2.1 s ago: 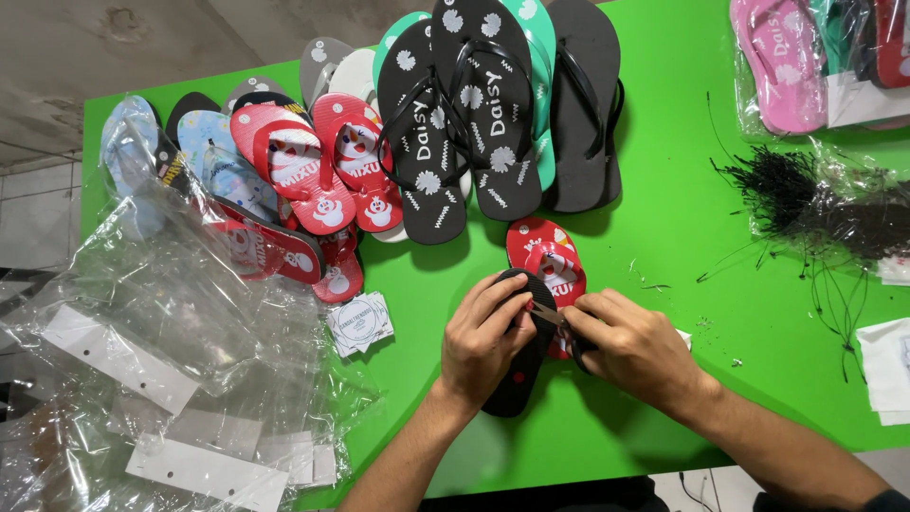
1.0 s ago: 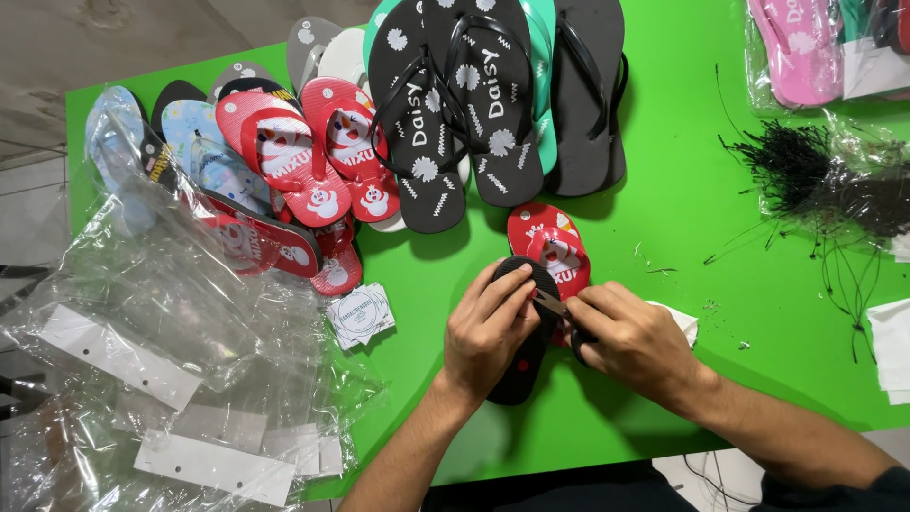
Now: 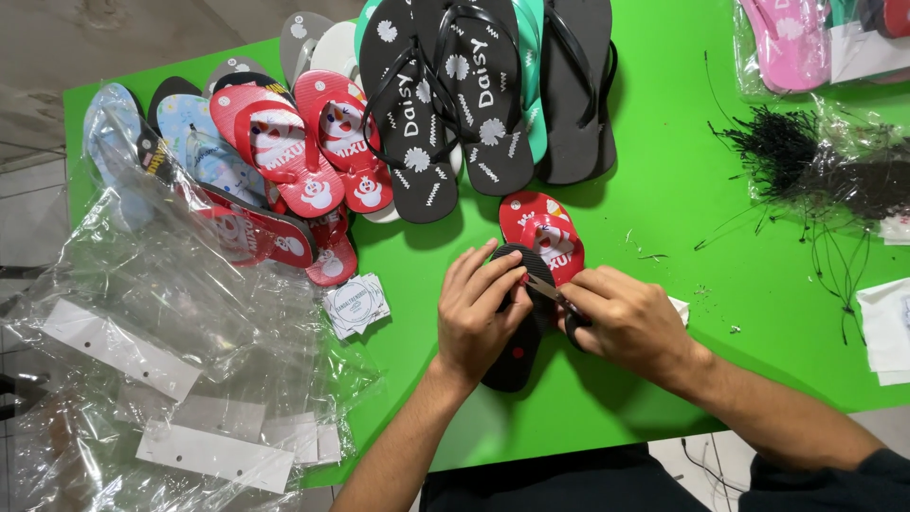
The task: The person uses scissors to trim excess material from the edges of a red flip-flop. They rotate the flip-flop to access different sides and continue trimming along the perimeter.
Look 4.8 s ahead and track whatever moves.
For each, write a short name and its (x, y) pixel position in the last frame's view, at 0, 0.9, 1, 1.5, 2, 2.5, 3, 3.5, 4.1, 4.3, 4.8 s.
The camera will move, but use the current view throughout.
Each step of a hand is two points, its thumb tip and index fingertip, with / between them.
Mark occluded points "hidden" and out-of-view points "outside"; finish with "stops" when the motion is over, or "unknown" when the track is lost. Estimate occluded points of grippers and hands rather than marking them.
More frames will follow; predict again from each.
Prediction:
left hand: (517, 278)/(524, 270) (514, 280)/(519, 272) (513, 281)/(518, 273) (511, 279)/(513, 273) (510, 283)/(513, 277) (509, 284)/(514, 278) (512, 282)/(521, 276) (523, 283)/(497, 231) (531, 283)/(526, 267) stops

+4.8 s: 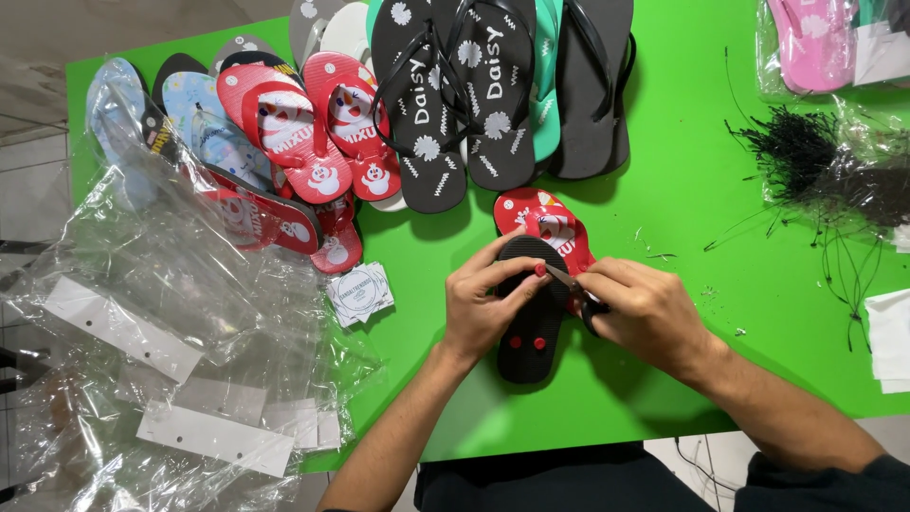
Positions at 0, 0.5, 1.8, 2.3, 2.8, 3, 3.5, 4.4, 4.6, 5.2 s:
left hand: (543, 273)/(541, 260) (548, 281)/(546, 257) (538, 276)/(536, 274) (537, 275)/(536, 275) (534, 274)/(534, 270) (534, 271)/(536, 271) (530, 272)/(533, 272) (533, 273)/(534, 276) (533, 273)/(533, 278) (533, 270)/(534, 270)
right hand: (592, 296)/(579, 288) (584, 304)/(577, 291) (587, 312)/(583, 302) (591, 307)/(586, 301) (585, 311)/(581, 305) (585, 312)/(582, 305) (591, 314)/(584, 302) (585, 314)/(581, 307) (583, 314)/(579, 306) (589, 304)/(581, 296)

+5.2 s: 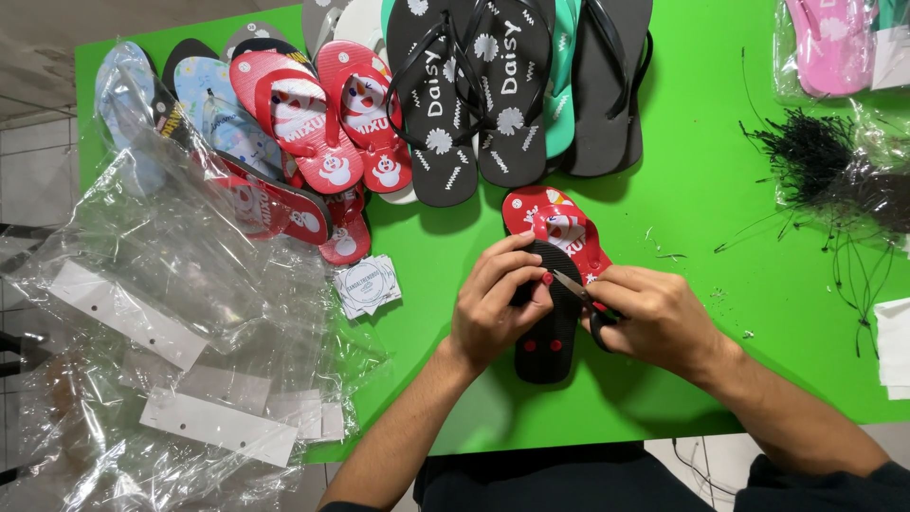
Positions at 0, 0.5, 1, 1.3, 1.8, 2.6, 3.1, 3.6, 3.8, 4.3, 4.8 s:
right hand: (594, 307)/(587, 299) (593, 310)/(588, 303) (599, 311)/(587, 298) (595, 310)/(586, 303) (588, 320)/(598, 316) (565, 331)/(590, 317) (566, 328)/(591, 318) stops

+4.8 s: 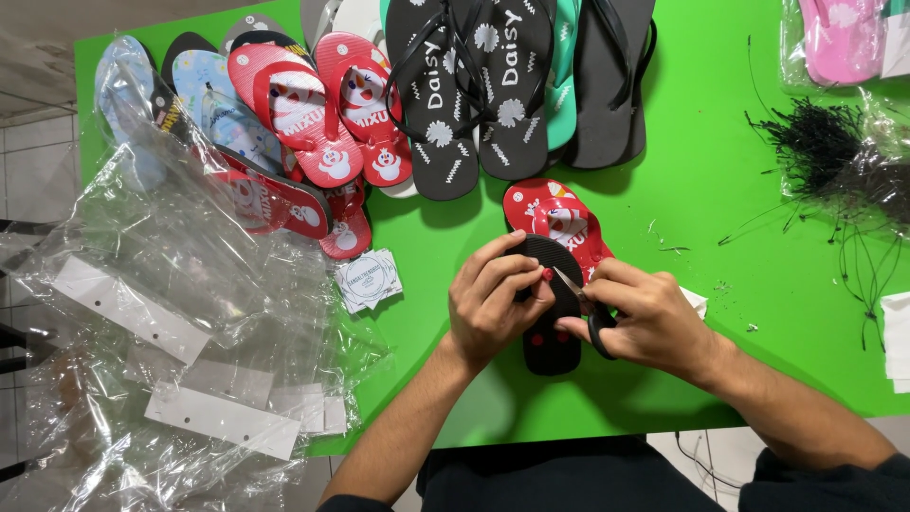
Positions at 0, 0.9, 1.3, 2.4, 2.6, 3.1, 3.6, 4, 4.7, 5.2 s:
red flip-flop with black sole: (549, 306) (549, 298) (547, 297) (551, 300) (550, 287) (538, 281) (558, 256) (572, 251) (573, 253) (576, 260)
black-handled scissors: (584, 297) (581, 300) (584, 299) (584, 300) (600, 294) (612, 277) (638, 258) (646, 253) (647, 257) (651, 261)
left hand: (539, 267)/(543, 272) (547, 268)/(548, 273) (546, 269)/(545, 273) (545, 268)/(548, 270) (530, 258)/(530, 257) (509, 244)/(482, 242) (570, 281)/(493, 208) (603, 333)/(519, 217) (609, 346)/(531, 228) (608, 348)/(558, 254)
right hand: (563, 318)/(587, 310) (564, 319)/(590, 312) (568, 318)/(590, 310) (565, 319)/(592, 312) (571, 300)/(595, 298) (572, 295)/(595, 287) (594, 272)/(622, 265) (607, 264)/(634, 258) (602, 272)/(628, 262) (605, 273)/(635, 264)

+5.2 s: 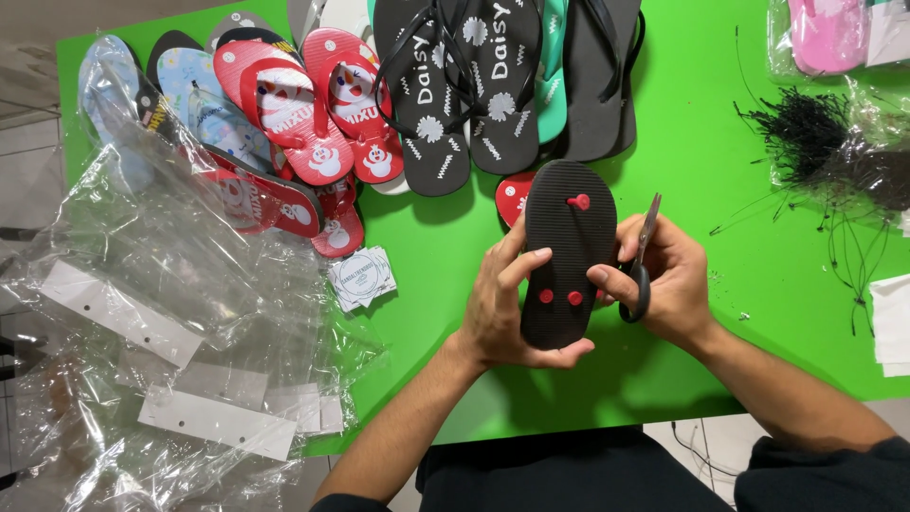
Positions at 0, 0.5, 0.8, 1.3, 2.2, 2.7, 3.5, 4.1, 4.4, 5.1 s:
red flip-flop with black sole: (566, 256) (579, 267) (575, 265) (530, 238) (474, 216) (463, 213) (501, 214) (494, 239) (481, 239) (481, 239)
red flip-flop with black sole: (515, 203) (515, 203) (515, 203) (515, 203) (573, 256) (598, 247) (690, 249) (640, 258) (601, 274) (564, 254)
black-handled scissors: (640, 256) (678, 242) (701, 216) (629, 247) (615, 231) (632, 224) (629, 218) (626, 212) (620, 229) (627, 244)
left hand: (598, 343)/(546, 251) (599, 349)/(565, 267) (598, 350)/(557, 261) (570, 338)/(500, 235) (538, 292)/(444, 217) (528, 285)/(431, 216) (513, 271)/(505, 226) (533, 279)/(504, 240) (580, 324)/(516, 235) (553, 286)/(559, 250)
right hand: (595, 269)/(624, 259) (634, 238)/(673, 232) (654, 203)/(692, 203) (582, 243)/(617, 228) (581, 235)/(595, 210) (592, 226)/(615, 201) (602, 220)/(612, 194) (586, 226)/(607, 198) (576, 241)/(603, 213) (579, 244)/(613, 225)

